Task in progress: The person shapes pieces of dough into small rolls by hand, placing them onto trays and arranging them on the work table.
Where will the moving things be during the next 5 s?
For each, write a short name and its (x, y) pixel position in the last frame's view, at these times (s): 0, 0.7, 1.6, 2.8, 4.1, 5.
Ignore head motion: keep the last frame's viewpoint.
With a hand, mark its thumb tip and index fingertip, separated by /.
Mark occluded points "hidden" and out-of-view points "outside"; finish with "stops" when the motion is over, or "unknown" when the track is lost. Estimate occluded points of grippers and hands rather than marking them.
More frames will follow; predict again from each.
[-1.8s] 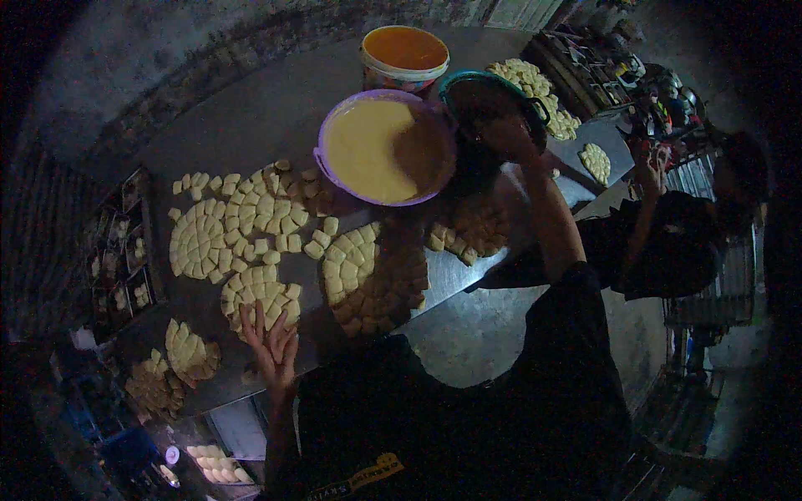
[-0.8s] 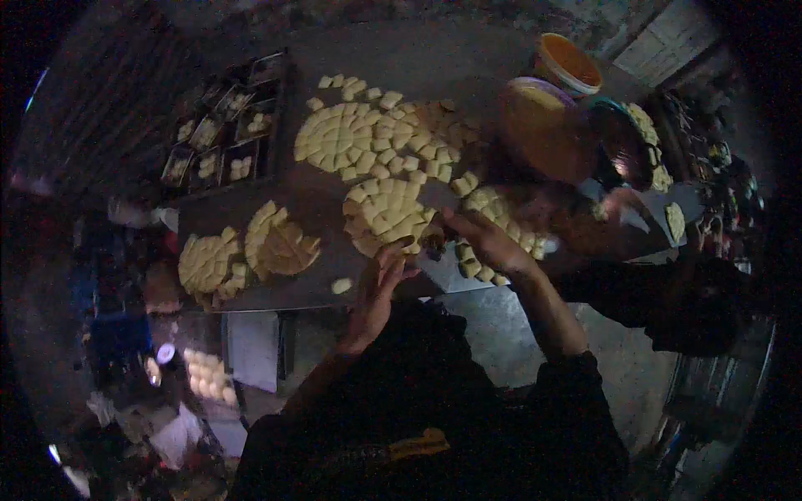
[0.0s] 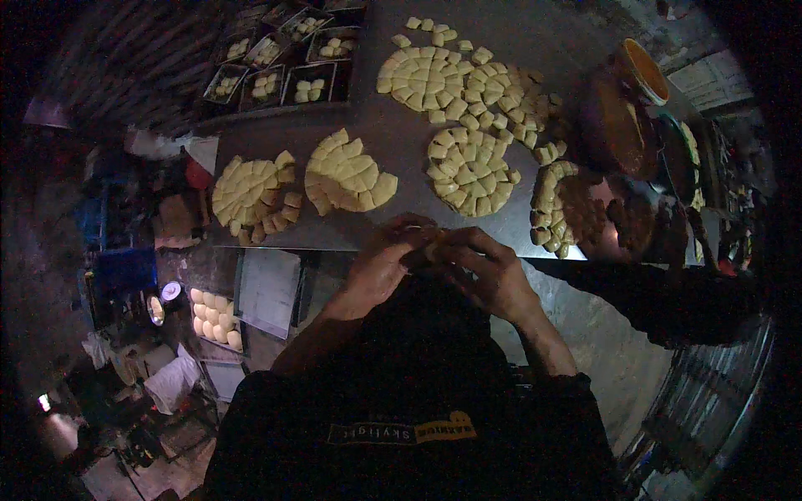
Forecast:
small pale dough piece: (434, 248) (494, 231) (414, 232) hidden (403, 222) (403, 222)
small pale dough piece: hidden hidden hidden hidden (596, 211) (604, 146)
left hand: (424, 233)/(428, 223) (477, 221)/(480, 219) (402, 245)/(394, 227) (395, 214)/(387, 192) (595, 262)/(567, 165) (514, 234)/(511, 200)
right hand: (451, 264)/(443, 246) (506, 245)/(502, 225) (428, 234)/(416, 226) (408, 206)/(401, 188) (615, 200)/(597, 197) (605, 135)/(601, 133)

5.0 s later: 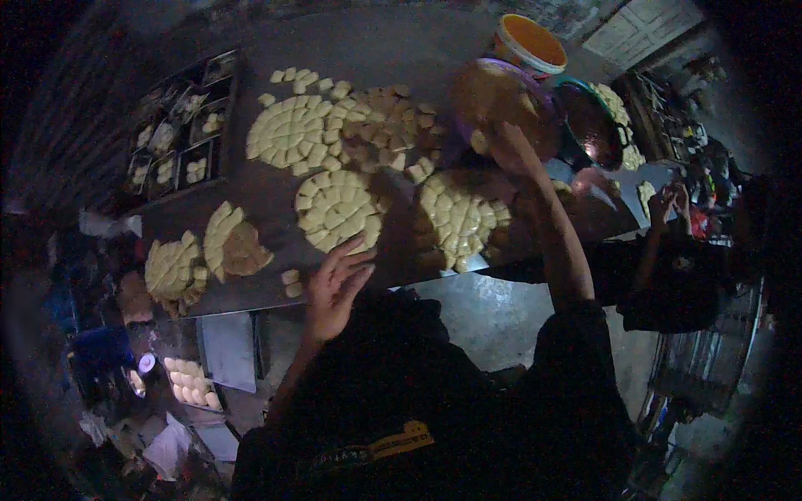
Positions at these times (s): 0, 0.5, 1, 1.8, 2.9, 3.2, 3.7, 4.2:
small pale dough piece: (480, 142) (296, 260) (272, 310) (337, 286) (290, 280) hidden hidden hidden
small pale dough piece: hidden hidden hidden hidden hidden (250, 300) (276, 270) (360, 272)
left hand: (369, 272)/(361, 239) (292, 274)/(294, 259) (280, 291)/(291, 281) (326, 286)/(336, 277) (258, 318)/(244, 299) (257, 311)/(252, 297) (273, 276)/(268, 265) (373, 292)/(370, 261)
right hand: (475, 130)/(476, 128) (313, 261)/(303, 234) (309, 330)/(285, 318) (364, 294)/(349, 278) (324, 287)/(304, 268) (305, 272)/(287, 256) (284, 281)/(278, 261) (364, 285)/(362, 262)

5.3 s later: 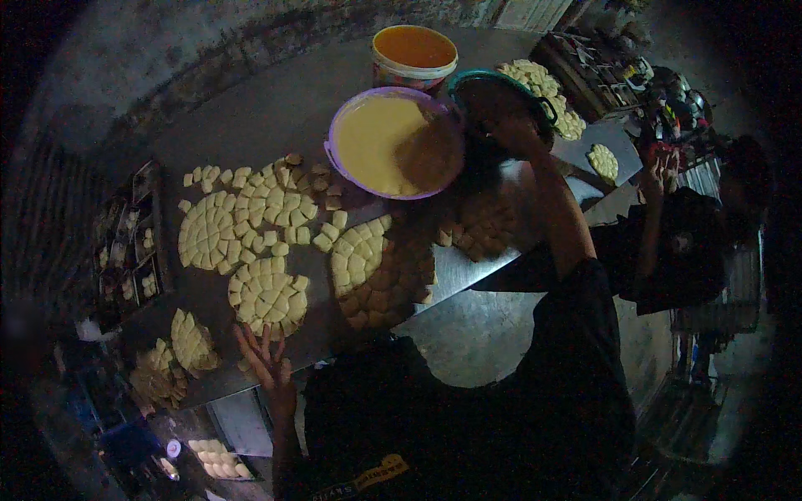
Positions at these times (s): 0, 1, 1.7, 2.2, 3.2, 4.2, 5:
small pale dough piece: (247, 374) (247, 374) (247, 374) (247, 374) (247, 374) hidden (144, 176)
small pale dough piece: (245, 362) (245, 362) (245, 362) (245, 362) (245, 362) hidden (142, 171)
small pale dough piece: hidden (264, 363) (264, 363) (264, 363) (264, 363) hidden (146, 174)
small pale dough piece: hidden (327, 295) (248, 374) (263, 368) hidden hidden (146, 167)
left hand: (280, 357)/(237, 326) (271, 355)/(286, 333) (233, 375)/(232, 361) (259, 382)/(253, 371) (284, 388)/(280, 377) (206, 402)/(196, 388) (228, 461)/(226, 454)
right hand: (488, 130)/(493, 119) (319, 281)/(317, 267) (244, 387)/(221, 374) (273, 375)/(258, 367) (293, 397)/(274, 400) (265, 363)/(248, 343) (148, 176)/(137, 163)

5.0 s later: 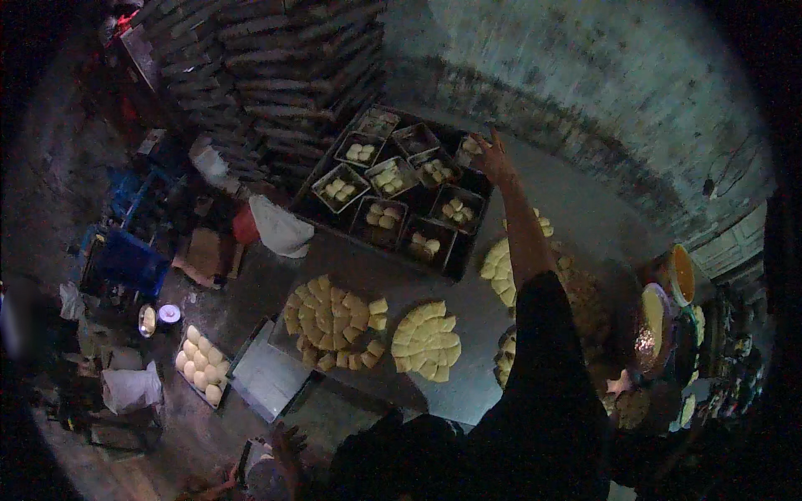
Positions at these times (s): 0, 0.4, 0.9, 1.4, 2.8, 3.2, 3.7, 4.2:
small pale dough piece: hidden hidden (429, 316) (591, 394) (644, 352) (586, 394) (528, 402) (509, 405)
left hand: (284, 434)/(279, 421) (337, 391)/(332, 374) (392, 352)/(393, 333) (562, 400)/(565, 377) (583, 409)/(580, 385) (550, 386)/(550, 377) (499, 382)/(505, 374) (489, 393)/(489, 387)
right hand: (476, 154)/(479, 134) (378, 298)/(375, 289) (419, 324)/(427, 305) (553, 401)/(563, 389) (637, 337)/(630, 341) (575, 387)/(570, 376) (517, 416)/(523, 401) (509, 409)/(513, 392)

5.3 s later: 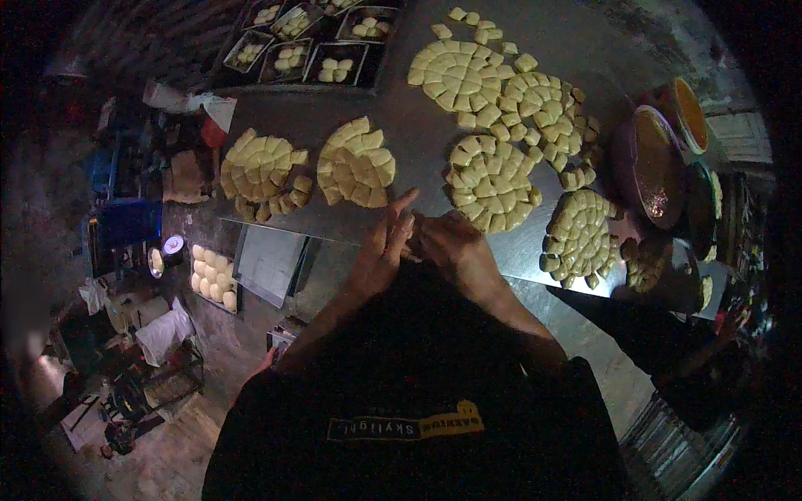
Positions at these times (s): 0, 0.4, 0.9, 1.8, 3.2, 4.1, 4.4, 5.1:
small pale dough piece: (412, 229) hidden hidden (421, 215) stops
small pale dough piece: hidden (351, 195) (426, 214) (597, 309) (591, 244) (449, 225) (433, 223) (421, 211)
left hand: (408, 219)/(412, 198) (361, 196)/(358, 171) (400, 200)/(403, 184) (616, 325)/(641, 284) (575, 225)/(582, 217) (442, 229)/(448, 212) (430, 212)/(429, 207) (442, 246)/(446, 236)
right hand: (426, 249)/(419, 229) (397, 216)/(396, 198) (423, 228)/(429, 209) (596, 302)/(583, 275) (618, 220)/(597, 213) (467, 251)/(466, 229) (461, 235)/(462, 214) (458, 270)/(444, 245)

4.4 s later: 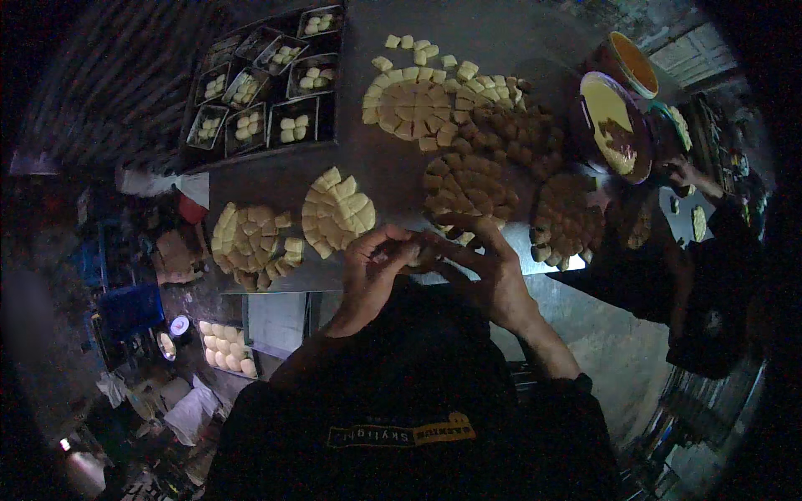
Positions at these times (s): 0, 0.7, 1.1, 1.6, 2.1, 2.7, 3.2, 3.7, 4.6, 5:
small pale dough piece: (421, 253) (407, 242) (402, 238) hidden hidden (407, 232) stops
small pale dough piece: hidden hidden hidden hidden (346, 236) (505, 252) (575, 238) (634, 71) (609, 70) (516, 190)
left hand: (415, 244)/(414, 239) (436, 269)/(437, 258) (393, 267)/(389, 253) (391, 271)/(385, 255) (350, 239)/(346, 222) (515, 269)/(528, 242) (601, 259)/(592, 180) (500, 206)/(473, 172) (556, 184)/(548, 159) (490, 204)/(489, 185)
right hand: (449, 257)/(444, 238) (456, 287)/(437, 268) (410, 243)/(399, 228) (394, 236)/(384, 220) (379, 259)/(371, 243) (499, 254)/(499, 242) (587, 229)/(570, 233) (632, 66)/(632, 57) (625, 66)/(611, 65) (538, 186)/(525, 178)

